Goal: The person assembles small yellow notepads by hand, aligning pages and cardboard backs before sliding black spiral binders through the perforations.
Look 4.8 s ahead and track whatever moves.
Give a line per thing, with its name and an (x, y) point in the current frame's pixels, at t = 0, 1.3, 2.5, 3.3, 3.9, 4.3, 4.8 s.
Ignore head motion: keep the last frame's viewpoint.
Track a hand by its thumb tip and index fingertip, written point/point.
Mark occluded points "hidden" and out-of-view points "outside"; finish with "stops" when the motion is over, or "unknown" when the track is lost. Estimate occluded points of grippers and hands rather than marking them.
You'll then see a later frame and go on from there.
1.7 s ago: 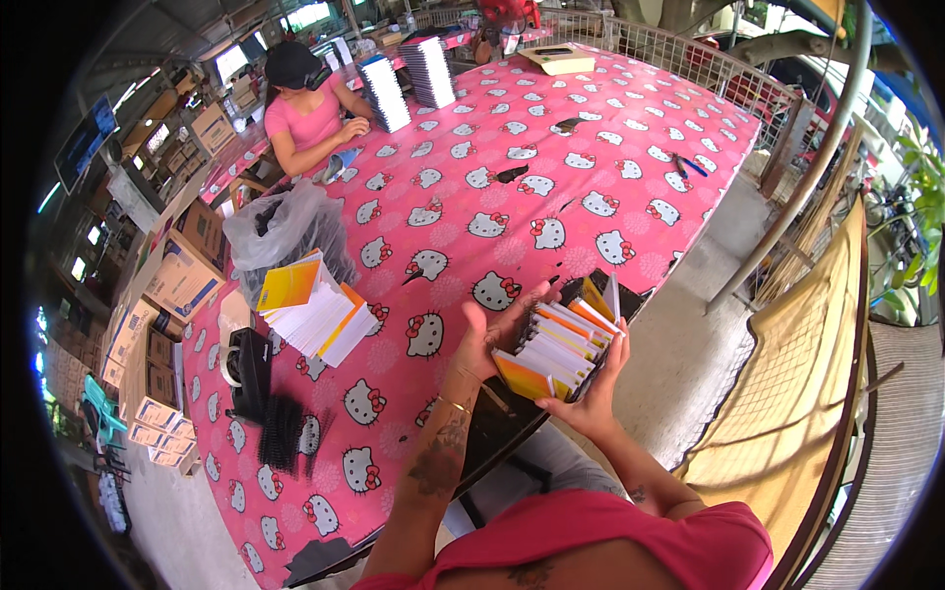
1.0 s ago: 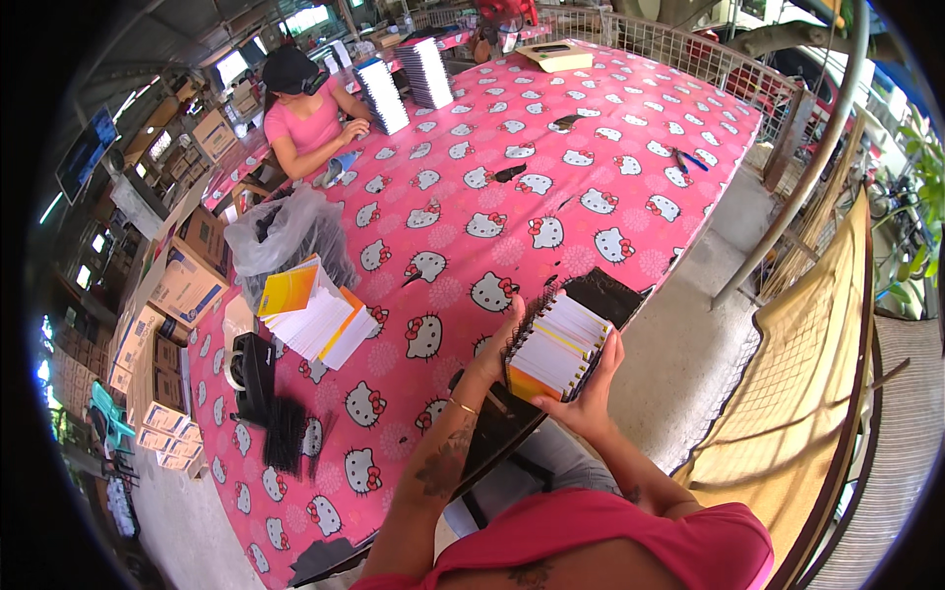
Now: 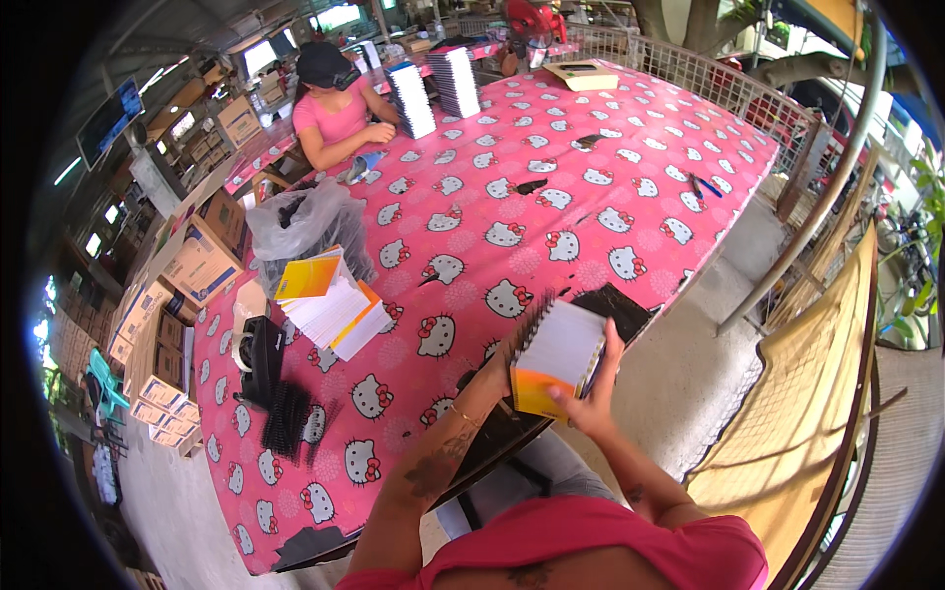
stack of spiral-bound yellow notepads: (557, 358) (510, 277) stops
batch of unbound yellow notepads: (317, 291) (317, 291) (304, 294) (301, 297) (306, 298) (313, 300) (290, 352)
left hand: (516, 309)/(565, 320) (444, 277)/(423, 275) (285, 290)/(281, 286) (279, 297)/(275, 294) (280, 300)/(279, 296) (287, 296)/(286, 294) (272, 342)/(252, 319)
right hand: (544, 383)/(610, 317) (519, 209)/(521, 207) (335, 306)/(337, 271) (348, 301)/(350, 274) (350, 301)/(361, 264) (365, 293)/(385, 272) (376, 322)/(383, 292)

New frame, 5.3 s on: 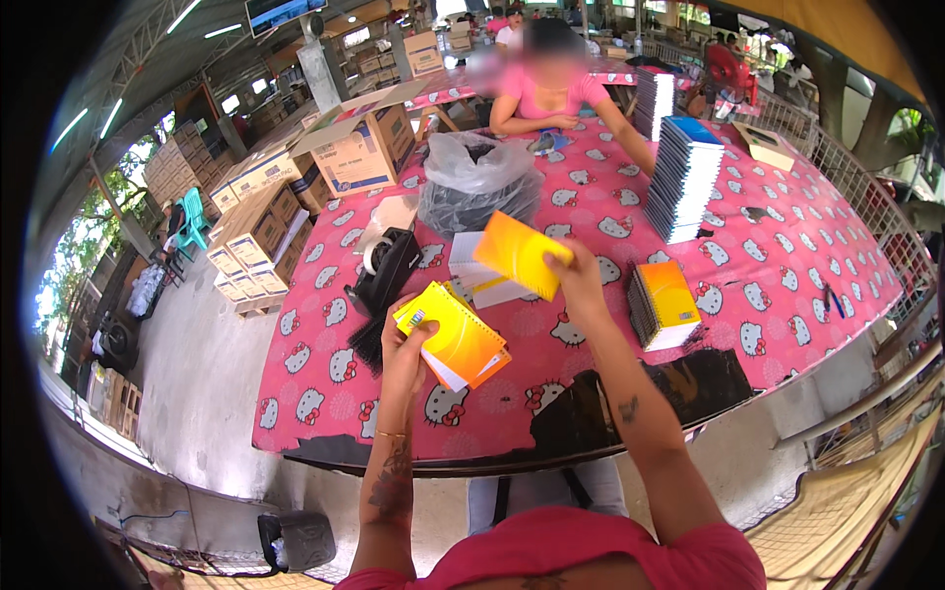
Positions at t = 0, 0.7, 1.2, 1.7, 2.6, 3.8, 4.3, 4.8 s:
batch of unbound yellow notepads: (452, 336) (530, 361) (514, 359) (516, 345) (514, 317) stops
loose yellow notepad with cover: (523, 255) (489, 246) stops
black spiral coil: hidden hidden hidden hidden hidden (456, 387) (455, 374) (468, 367)
left hand: (437, 324)/(422, 293) (527, 385)/(512, 317) (508, 386)/(465, 341) (491, 363)/(471, 324) (467, 356)/(456, 337) (473, 381)/(470, 369) (469, 369)/(465, 375) (489, 381)/(488, 357)
right hand: (538, 260)/(541, 246) (538, 377)/(532, 316) (526, 380)/(544, 315) (533, 345)/(537, 320) (554, 376)/(558, 350) (543, 380)/(533, 366) stops

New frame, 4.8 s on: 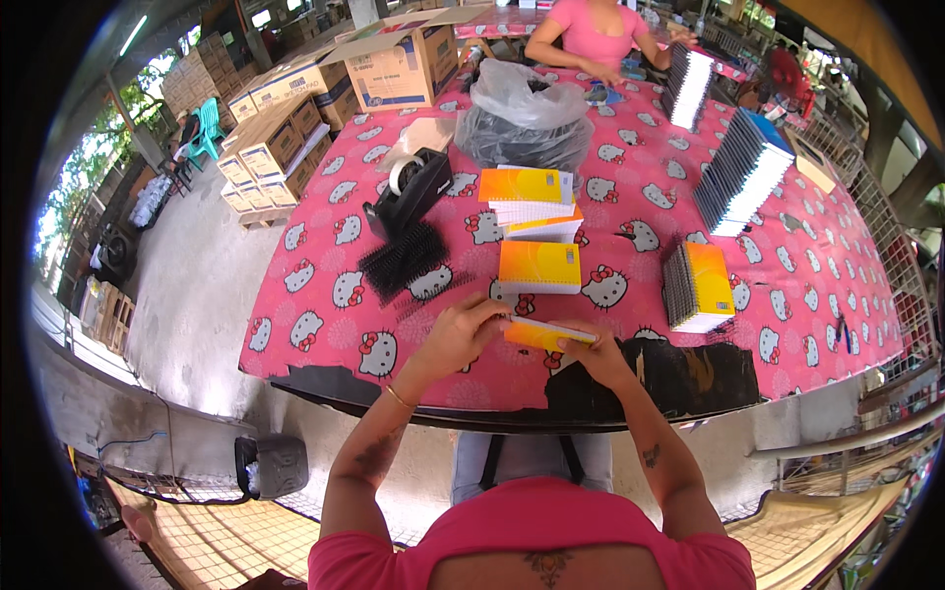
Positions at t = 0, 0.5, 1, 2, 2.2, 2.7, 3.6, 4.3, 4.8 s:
small yellow notepad: (549, 335) (552, 338) (552, 343) (527, 337) (538, 324) (541, 328) (550, 337) (706, 276) (710, 280)
small yellow notepad: hidden hidden hidden hidden hidden hidden hidden (549, 258) (556, 281)
black spiral coil: (484, 314) (524, 309) (539, 318) (526, 328) (540, 307) (545, 323) (555, 333) (685, 275) (693, 278)
left hand: (504, 332)/(508, 306) (538, 337)/(509, 283) (557, 358)/(524, 297) (565, 378)/(549, 320) (572, 385)/(557, 322) (570, 341)/(564, 297) (558, 339)/(560, 326) (543, 289)/(547, 272) (541, 294)/(547, 274)
right hand: (560, 343)/(549, 327) (560, 340)/(551, 320) (555, 345)/(546, 322) (546, 344)/(537, 331) (549, 341)/(541, 327) (548, 341)/(541, 329) (574, 336)/(583, 327) (727, 269)/(730, 255) (635, 324)/(655, 278)

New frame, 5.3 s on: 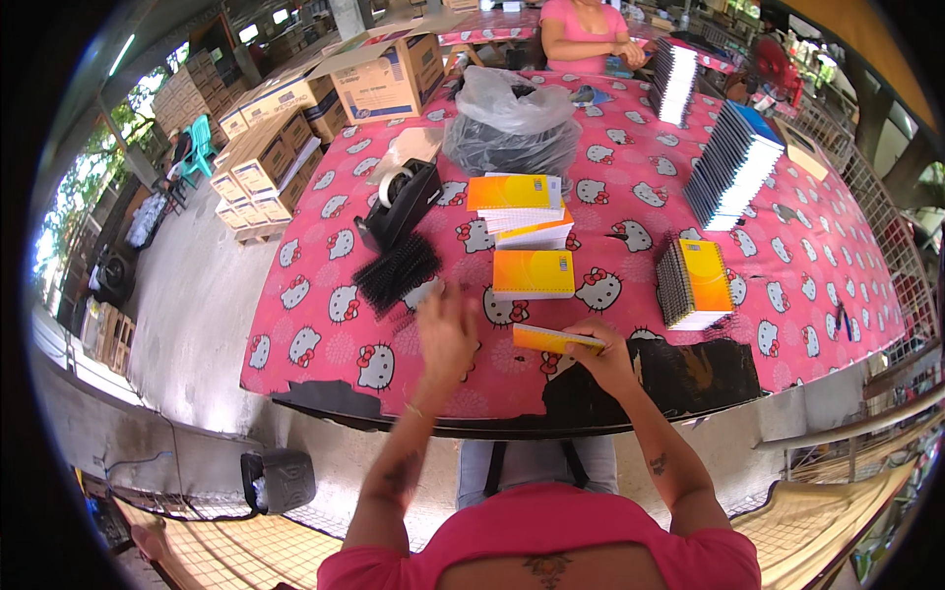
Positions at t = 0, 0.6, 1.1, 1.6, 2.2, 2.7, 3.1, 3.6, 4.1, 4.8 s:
small yellow notepad: (558, 341) (556, 336) (550, 342) (551, 351) (549, 352) (544, 348) (537, 354) (543, 347) (543, 350) (559, 343)
black spiral coil: (430, 305) (481, 326) (471, 327) (521, 324) (537, 324) (550, 327) (542, 343) (552, 338) (550, 347) (566, 339)
left hand: (476, 312)/(459, 288) (497, 332)/(500, 317) (505, 333)/(510, 316) (530, 346)/(514, 301) (541, 370)/(516, 310) (557, 403)/(541, 348) (537, 367)/(533, 324) (565, 392)/(548, 329) (558, 375)/(557, 329) (565, 345)/(561, 336)
right hand: (566, 347)/(564, 334) (565, 343)/(557, 326) (564, 350)/(554, 333) (560, 352)/(551, 334) (547, 354)/(536, 332) (550, 354)/(541, 332) (543, 358)/(534, 336) (546, 350)/(537, 320) (550, 358)/(542, 348) (577, 350)/(574, 331)

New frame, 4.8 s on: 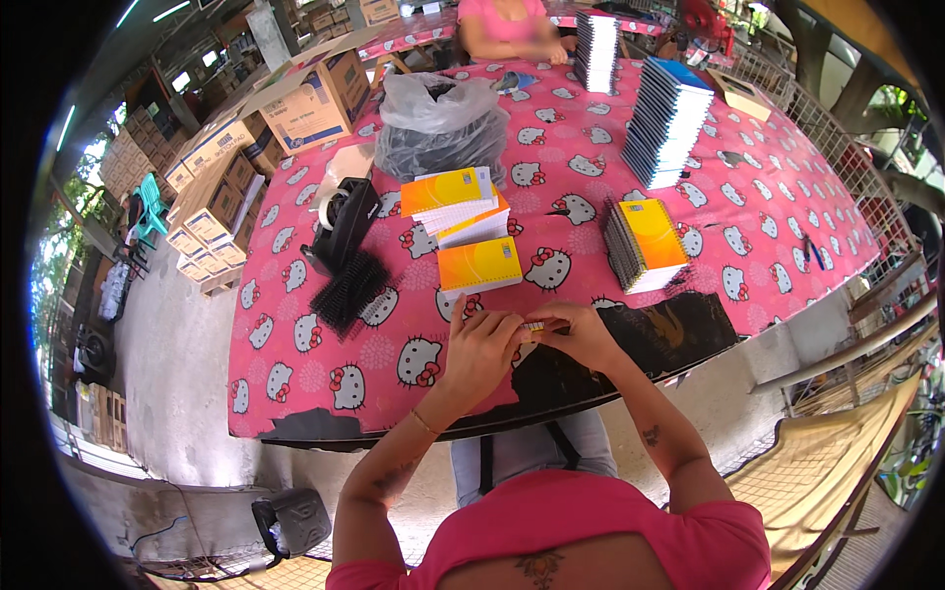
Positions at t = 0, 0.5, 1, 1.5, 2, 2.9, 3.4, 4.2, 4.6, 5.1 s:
small yellow notepad: (517, 329) (510, 339) (574, 280) (651, 235) stops
small yellow notepad: hidden hidden hidden (481, 259) (479, 261) (526, 333) (516, 333) (514, 327) (510, 336) (519, 325)
black spiral coil: (521, 324) (514, 329) (580, 269) (630, 237) stops
black spiral coil: hidden hidden hidden hidden hidden hidden hidden (436, 326) (453, 324) (498, 305)
small bunch of black spiral coils: hidden hidden hidden hidden hidden (363, 291) (369, 307) (371, 319) stops
left hand: (523, 330)/(518, 322) (518, 331)/(513, 329) (533, 297)/(534, 270) (488, 315)/(486, 300) (486, 290)/(487, 274) (381, 296)/(371, 281) (390, 308)/(381, 296) (448, 329)/(444, 326) (471, 336)/(467, 308) (512, 360)/(480, 310)
right hand: (538, 333)/(531, 315) (541, 328)/(544, 320) (609, 301)/(594, 268) (633, 277)/(642, 242) (637, 281)/(643, 237) (538, 336)/(536, 325) (529, 339)/(519, 323) (527, 333)/(518, 320) (524, 340)/(514, 325) (524, 334)/(515, 316)

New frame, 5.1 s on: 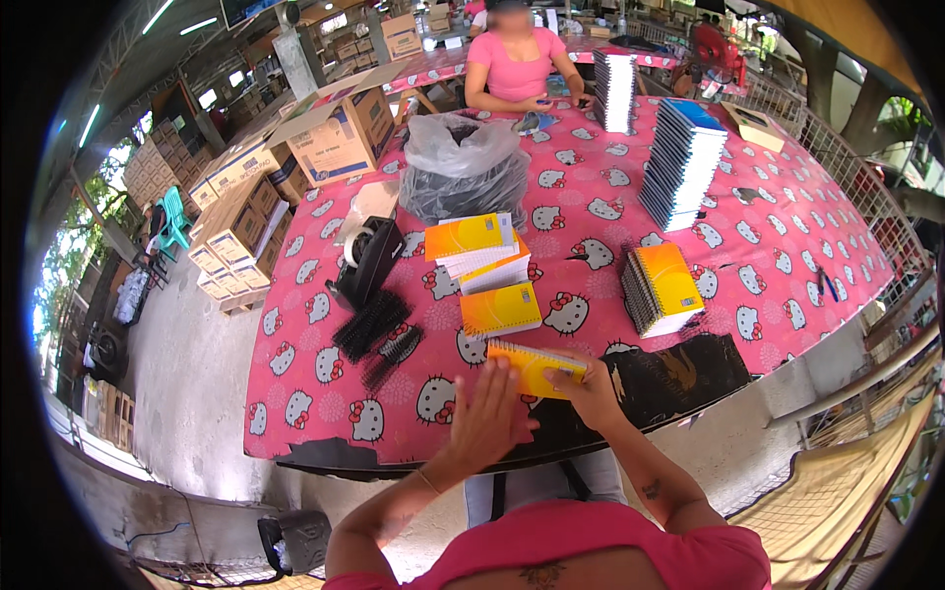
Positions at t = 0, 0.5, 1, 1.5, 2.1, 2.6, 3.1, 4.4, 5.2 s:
small yellow notepad: (536, 370) (530, 375) (522, 377) (520, 376) (522, 379) (524, 381) (532, 387) (669, 271) (668, 278)
small yellow notepad: hidden hidden hidden hidden hidden hidden (502, 309) (501, 303) (532, 375)
black spiral coil: (517, 350) (521, 353) (523, 360) (522, 370) (527, 374) (529, 376) (536, 377) (645, 276) (650, 283)
left hand: (528, 403)/(499, 354) (540, 405)/(502, 352) (552, 410)/(518, 352) (555, 403)/(535, 355) (539, 382)/(535, 366) (543, 378)/(536, 367) (540, 384)/(536, 373) (494, 342)/(505, 321) (409, 342)/(399, 334)
right hand: (540, 378)/(533, 360) (532, 384)/(523, 363) (530, 389)/(525, 355) (533, 387)/(525, 370) (531, 388)/(528, 384) (536, 388)/(532, 377) (562, 381)/(561, 372) (647, 298)/(661, 267) (548, 377)/(545, 358)

